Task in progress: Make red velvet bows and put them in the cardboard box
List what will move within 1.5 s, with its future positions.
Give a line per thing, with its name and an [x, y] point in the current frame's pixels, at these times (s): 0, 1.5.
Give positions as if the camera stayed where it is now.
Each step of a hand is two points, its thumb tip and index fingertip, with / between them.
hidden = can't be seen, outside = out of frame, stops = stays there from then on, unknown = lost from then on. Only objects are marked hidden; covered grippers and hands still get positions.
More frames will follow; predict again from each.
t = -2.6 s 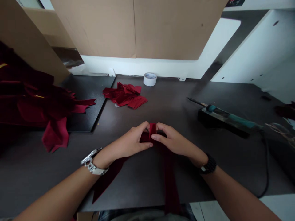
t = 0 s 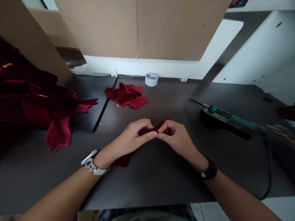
left hand: [157, 133]/[153, 135] [149, 127]/[144, 129]
right hand: [154, 133]/[159, 135] [206, 123]/[214, 119]

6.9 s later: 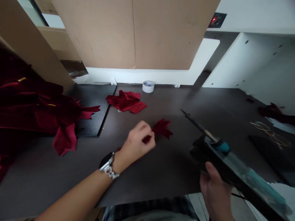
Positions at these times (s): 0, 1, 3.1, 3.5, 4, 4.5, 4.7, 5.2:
red velvet bow: [151, 135] [150, 150] hidden hidden hidden hidden hidden hidden
teal hot glue gun with black stand: [237, 169] [237, 126] hidden [214, 115] stops
red velvet bow with gold tie: hidden hidden hidden hidden [39, 119] [31, 93] hidden [145, 138]
left hand: [150, 135]/[151, 139] [149, 153]/[151, 152] outside [164, 183]/[169, 183] [51, 106]/[36, 101] [27, 86]/[37, 87] unknown
right hand: [204, 158]/[214, 151] [214, 125]/[218, 121] unknown

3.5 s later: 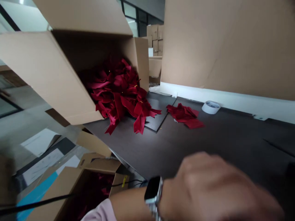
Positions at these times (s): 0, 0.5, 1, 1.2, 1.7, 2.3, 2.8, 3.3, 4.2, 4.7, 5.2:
red velvet bow with gold tie: hidden [138, 107] [159, 95] [182, 134] [200, 153] [201, 151] [203, 151] [203, 151] [191, 133] [196, 155] [199, 163]
short red velvet strip: hidden hidden hidden hidden hidden hidden hidden hidden [184, 117] [202, 125] [228, 143]
left hand: [238, 201]/[242, 207] [144, 101]/[139, 97] [156, 91]/[156, 92] [196, 129]/[183, 122] [196, 147]/[197, 146] [189, 124]/[190, 123] [194, 118]/[194, 121] [189, 125]/[189, 127] [185, 116]/[183, 119] [202, 123]/[197, 125] [213, 149]/[215, 153]

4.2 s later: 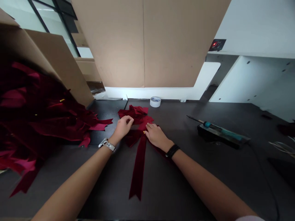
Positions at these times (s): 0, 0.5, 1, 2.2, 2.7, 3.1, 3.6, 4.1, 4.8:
red velvet bow with gold tie: [144, 134] [150, 154] [153, 161] stops
short red velvet strip: [134, 122] [145, 127] [165, 135] [159, 139] [158, 140] [157, 140] [158, 139] [160, 137] [159, 136]
left hand: [134, 120]/[134, 123] [144, 125]/[142, 128] [157, 145]/[160, 147] [157, 140]/[154, 146] [155, 143]/[157, 142] [157, 142]/[155, 143] [157, 143]/[159, 137] [156, 139]/[152, 141] [155, 138]/[152, 141]
right hand: [145, 132]/[145, 126] [152, 153]/[152, 150] [162, 138]/[158, 136] [162, 140]/[162, 139] [160, 144]/[159, 140] [162, 142]/[160, 140] [162, 141]/[161, 141] [164, 139]/[172, 137] [164, 137]/[167, 138]

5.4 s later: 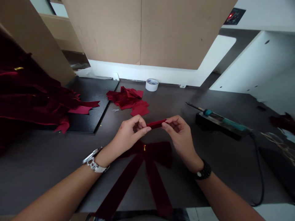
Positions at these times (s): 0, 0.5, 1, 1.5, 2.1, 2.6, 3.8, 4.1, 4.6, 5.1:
red velvet bow with gold tie: [145, 150] [145, 150] [145, 150] [145, 150] [145, 150] [149, 141] [152, 137] [153, 136] [158, 141] [148, 132]
short red velvet strip: [156, 124] [156, 126] [157, 124] [159, 129] [164, 123] [154, 135] [156, 130] [156, 128] hidden hidden
left hand: [150, 128]/[144, 130] [151, 129]/[144, 130] [151, 130]/[149, 132] [154, 135]/[150, 138] [149, 150]/[145, 141] [147, 142]/[146, 137] [151, 143]/[149, 133] [150, 142]/[152, 133] [154, 145]/[155, 143] [147, 130]/[145, 135]
right hand: [162, 123]/[166, 124] [162, 124]/[169, 121] [157, 129]/[163, 117] [165, 118]/[153, 129] [158, 127]/[159, 128] [149, 144]/[148, 140] [152, 131]/[153, 133] [151, 131]/[153, 134] [152, 135]/[153, 142] [155, 158]/[151, 147]

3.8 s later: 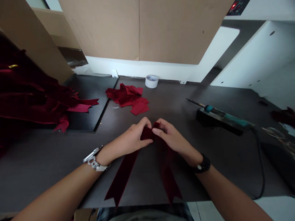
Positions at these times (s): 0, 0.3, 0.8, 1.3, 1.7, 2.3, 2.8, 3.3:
red velvet bow with gold tie: [153, 134] [154, 133] [159, 138] [148, 129] [146, 132] [150, 131] [153, 134] [153, 134]
left hand: [152, 140]/[150, 130] [151, 139]/[153, 130] [155, 142]/[156, 140] [148, 127]/[146, 132] [149, 127]/[143, 132] [152, 131]/[149, 133] [155, 139]/[151, 138] [154, 137]/[153, 136]
right hand: [152, 128]/[154, 130] [152, 128]/[154, 130] [153, 132]/[154, 138] [156, 154]/[151, 144] [150, 141]/[149, 138] [150, 134]/[155, 137] [153, 137]/[159, 137] [153, 138]/[156, 136]

